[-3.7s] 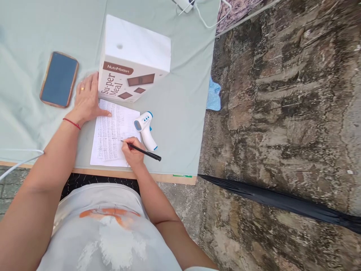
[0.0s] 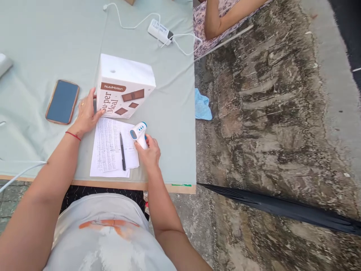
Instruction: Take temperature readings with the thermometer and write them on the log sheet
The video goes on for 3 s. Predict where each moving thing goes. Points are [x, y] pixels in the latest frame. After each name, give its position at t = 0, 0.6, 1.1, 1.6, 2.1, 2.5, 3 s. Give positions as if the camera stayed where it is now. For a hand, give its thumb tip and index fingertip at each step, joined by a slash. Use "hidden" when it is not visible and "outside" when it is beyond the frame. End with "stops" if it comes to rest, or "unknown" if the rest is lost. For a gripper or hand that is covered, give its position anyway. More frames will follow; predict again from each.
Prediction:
black pen: [122, 151] [130, 155] [138, 161] stops
left hand: [108, 110]/[99, 88] [114, 135]/[103, 96] stops
right hand: [136, 141]/[143, 135] [130, 148]/[125, 142] [134, 156]/[125, 143] [139, 156]/[123, 148] [123, 156]/[124, 158] stops

